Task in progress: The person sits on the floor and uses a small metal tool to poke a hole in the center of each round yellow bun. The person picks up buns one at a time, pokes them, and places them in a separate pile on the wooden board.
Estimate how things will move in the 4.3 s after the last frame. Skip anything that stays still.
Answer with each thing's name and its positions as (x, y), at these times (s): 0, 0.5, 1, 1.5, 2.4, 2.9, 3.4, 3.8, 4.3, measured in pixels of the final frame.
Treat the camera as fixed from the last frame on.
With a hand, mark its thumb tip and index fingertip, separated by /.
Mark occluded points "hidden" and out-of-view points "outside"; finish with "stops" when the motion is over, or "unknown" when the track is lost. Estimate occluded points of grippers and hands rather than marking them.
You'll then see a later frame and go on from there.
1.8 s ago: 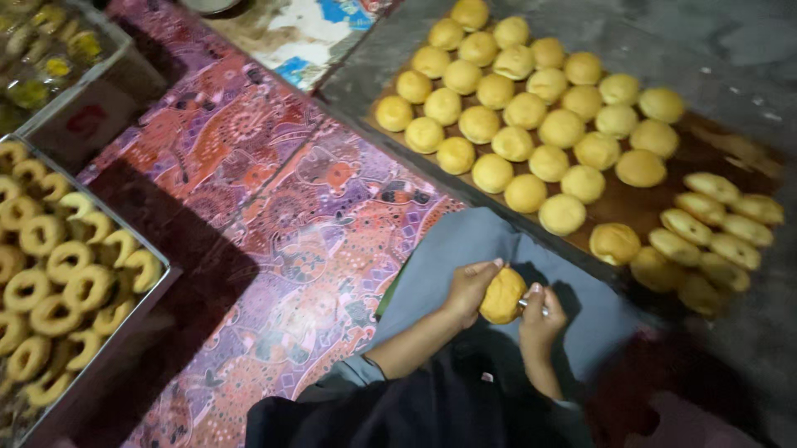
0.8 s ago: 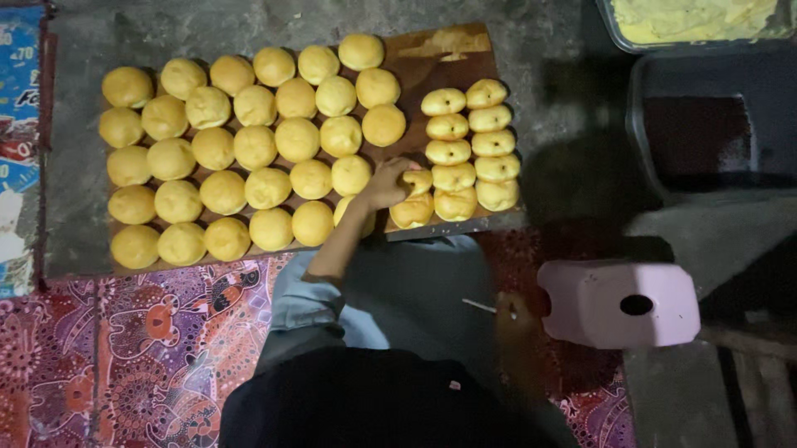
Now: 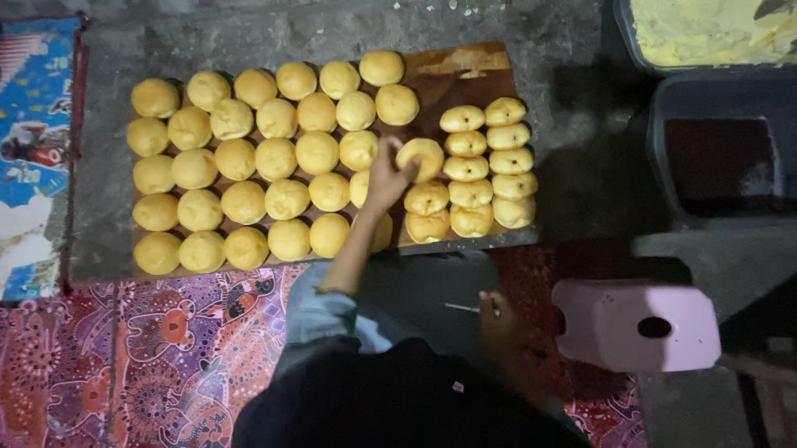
small metal tool: (471, 309) (446, 323) (416, 333) (396, 353) (414, 352) (422, 338) (424, 316) (437, 315) (470, 285)
round yellow bun: (421, 159) (365, 287) (358, 316) (358, 335) (377, 345) (397, 339) (397, 324) (412, 319) (437, 273)
left hand: (418, 160)/(405, 143) (320, 273)/(372, 256) (325, 309)/(339, 286) (356, 328)/(354, 308) (380, 339)/(378, 318) (387, 328)/(390, 313) (383, 305)/(392, 298) (399, 295)/(408, 290) (438, 296)/(432, 250)
right hand: (484, 297)/(484, 309) (463, 310)/(458, 319) (425, 334)/(428, 332) (406, 345)/(416, 352) (412, 337)/(420, 345) (424, 321)/(424, 325) (413, 303)/(414, 309) (428, 296)/(426, 305) (488, 273)/(488, 276)

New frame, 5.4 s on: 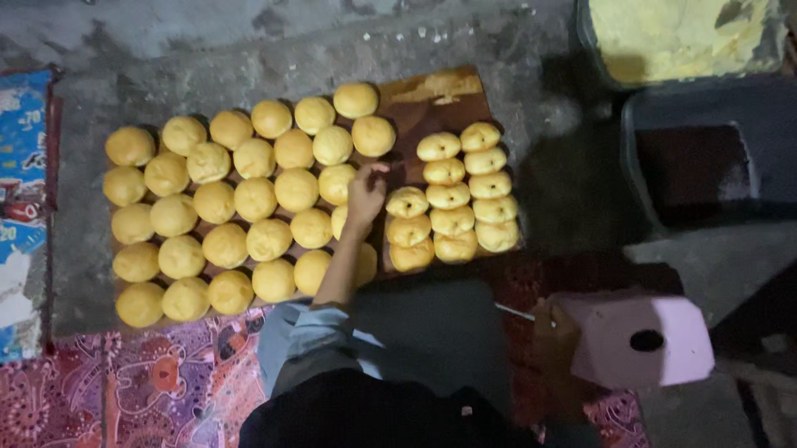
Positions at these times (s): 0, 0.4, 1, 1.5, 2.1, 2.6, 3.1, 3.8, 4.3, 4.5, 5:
small metal tool: (521, 314) (501, 305) (408, 315) (366, 363) (373, 364) (387, 350) (392, 345) (407, 336) (445, 327) stops
round yellow bun: (372, 136) (380, 136) (359, 280) (333, 333) (353, 352) (360, 350) (366, 345) (395, 336) (385, 179) (398, 177) (398, 177)
left hand: (382, 181)/(384, 167) (386, 143)/(359, 123) (331, 276)/(335, 269) (308, 334)/(311, 317) (328, 336)/(341, 330) (326, 343)/(339, 343) (335, 338)/(346, 335) (402, 370)/(385, 324) (383, 194)/(387, 167) (392, 181)/(405, 162) (379, 130)/(379, 118)
right hand: (543, 304)/(541, 316) (519, 292)/(515, 297) (420, 322)/(425, 315) (373, 355)/(380, 357) (360, 344)/(367, 351) (368, 336)/(373, 343) (374, 327)/(378, 335) (407, 318)/(412, 324) (460, 312)/(460, 318) (463, 308)/(466, 322) (456, 308)/(459, 318)

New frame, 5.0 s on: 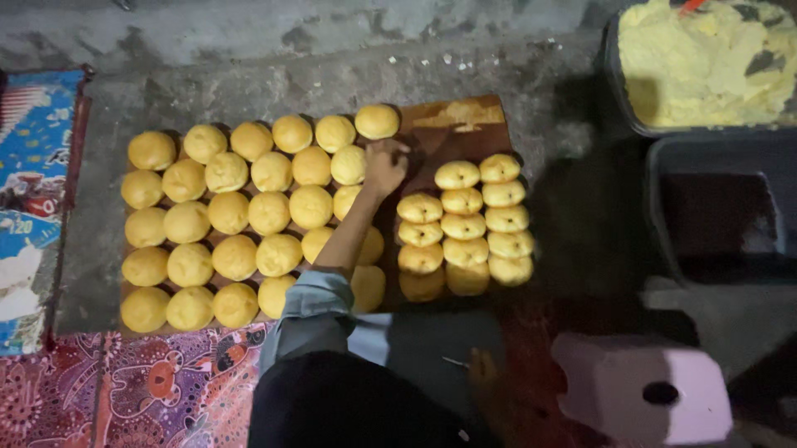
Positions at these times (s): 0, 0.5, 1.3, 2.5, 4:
small metal tool: (458, 362) (459, 355) (348, 402) outside hidden
round yellow bun: (377, 121) (411, 127) (296, 389) outside outside
left hand: (406, 162)/(407, 150) (415, 130)/(397, 113) (263, 389)/(279, 352) outside/(278, 427) (272, 447)/(276, 435)
right hand: (468, 347)/(471, 357) (466, 342)/(468, 348) (360, 404)/(362, 396) outside unknown

